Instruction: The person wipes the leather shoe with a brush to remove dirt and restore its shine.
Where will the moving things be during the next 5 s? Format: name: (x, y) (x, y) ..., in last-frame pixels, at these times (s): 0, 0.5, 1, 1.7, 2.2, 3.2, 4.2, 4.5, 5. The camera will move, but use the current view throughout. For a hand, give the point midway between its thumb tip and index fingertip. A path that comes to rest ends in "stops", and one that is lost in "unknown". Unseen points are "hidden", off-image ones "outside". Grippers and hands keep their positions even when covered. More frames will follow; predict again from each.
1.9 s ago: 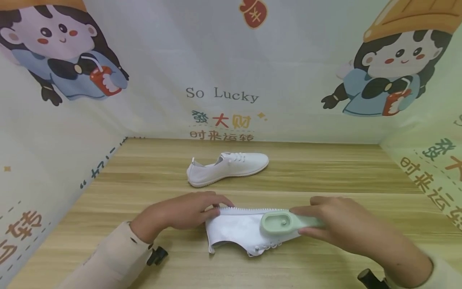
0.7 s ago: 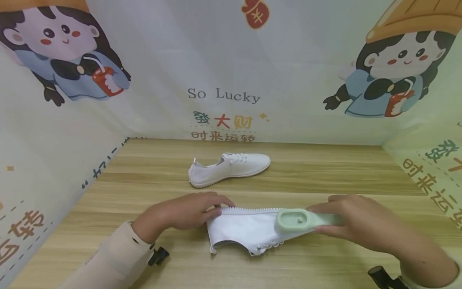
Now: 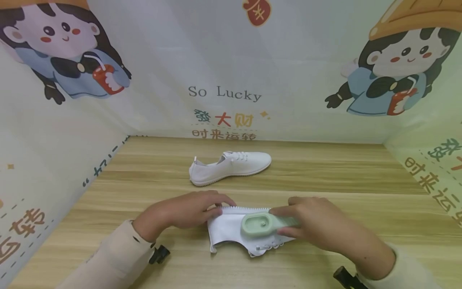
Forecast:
white lace-up shoe: (244, 238) (248, 243) (250, 228) (251, 227) (249, 237) (253, 226) (250, 237) (251, 236) (252, 227)
light green shoe brush: (268, 223) (258, 225) (294, 220) (297, 219) (261, 216) (304, 217) (255, 216) (268, 215) (300, 217)
right hand: (266, 219) (257, 221) (291, 217) (293, 217) (260, 213) (298, 216) (254, 213) (265, 213) (295, 217)

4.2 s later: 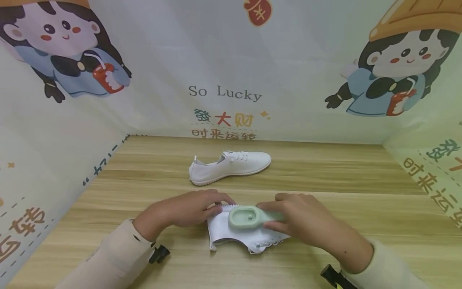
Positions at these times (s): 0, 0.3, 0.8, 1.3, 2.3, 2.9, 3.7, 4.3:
white lace-up shoe: (250, 237) (251, 235) (252, 226) (246, 230) (249, 228) (253, 223) (270, 200) (293, 191)
light green shoe brush: (255, 216) (268, 215) (300, 217) (276, 219) (281, 216) (296, 214) (296, 234) (297, 237)
left hand: (223, 202) (223, 203) (223, 202) (223, 202) (224, 202) (223, 200) (224, 201) (249, 197)
right hand: (253, 212) (265, 213) (294, 216) (272, 216) (277, 214) (292, 211) (291, 229) (294, 234)

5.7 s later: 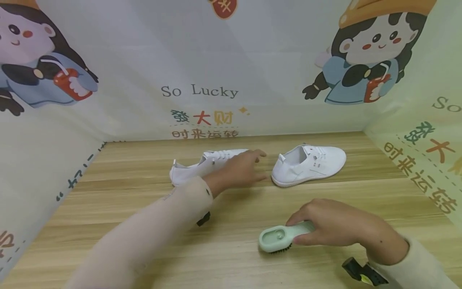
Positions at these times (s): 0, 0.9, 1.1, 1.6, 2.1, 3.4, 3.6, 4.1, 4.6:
white lace-up shoe: (208, 165) (208, 165) (214, 166) (213, 166) (212, 184) (236, 215) (230, 213) (236, 201) (238, 199)
light green shoe brush: (284, 236) (286, 233) (286, 232) (286, 232) (282, 223) (264, 221) (257, 221) (240, 217) (228, 216)
left hand: (259, 164) (182, 163) (182, 174) (186, 177) (181, 192) (208, 212) (208, 207) (210, 217) (210, 219)
right hand: (281, 232) (281, 229) (281, 228) (282, 228) (279, 220) (262, 216) (255, 216) (239, 213) (229, 211)

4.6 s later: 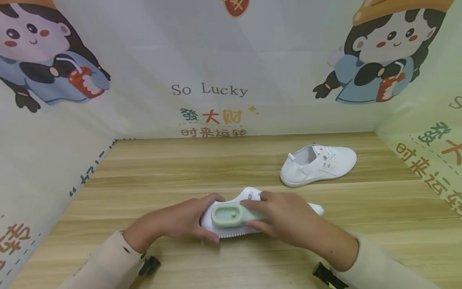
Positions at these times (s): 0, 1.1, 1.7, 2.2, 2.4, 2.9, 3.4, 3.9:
white lace-up shoe: (248, 197) (247, 200) (247, 199) (244, 212) (243, 202) (247, 198) (248, 198) (247, 212)
light green shoe brush: (238, 214) (246, 215) (251, 214) (276, 213) (260, 215) (232, 217) (249, 214) (281, 210)
right hand: (238, 210) (246, 211) (250, 211) (274, 209) (258, 211) (234, 213) (249, 211) (277, 207)

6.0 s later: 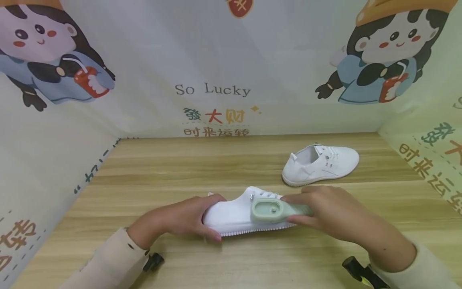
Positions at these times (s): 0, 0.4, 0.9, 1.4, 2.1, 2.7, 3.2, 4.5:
light green shoe brush: (279, 210) (297, 204) (307, 202) (284, 208) (295, 206) (312, 201) (266, 215) (296, 201)
left hand: (220, 216) (220, 216) (220, 216) (220, 216) (220, 216) (219, 216) (218, 217) (210, 211)
right hand: (275, 207) (291, 202) (300, 202) (280, 205) (289, 205) (307, 200) (264, 211) (289, 201)

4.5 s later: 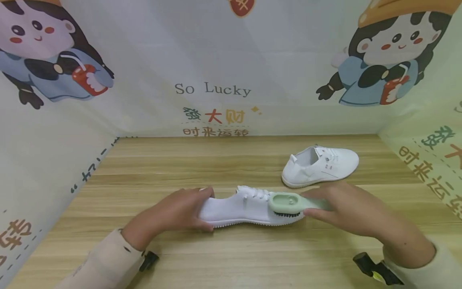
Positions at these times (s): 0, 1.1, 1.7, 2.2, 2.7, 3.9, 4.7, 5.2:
white lace-up shoe: (250, 209) (252, 218) stops
light green shoe brush: (296, 203) (297, 203) (297, 207) (305, 207) (294, 206) (294, 203) (293, 207) (295, 203)
right hand: (289, 203) (296, 209) (296, 214) (303, 214) (294, 213) (295, 212) (294, 215) (298, 211)

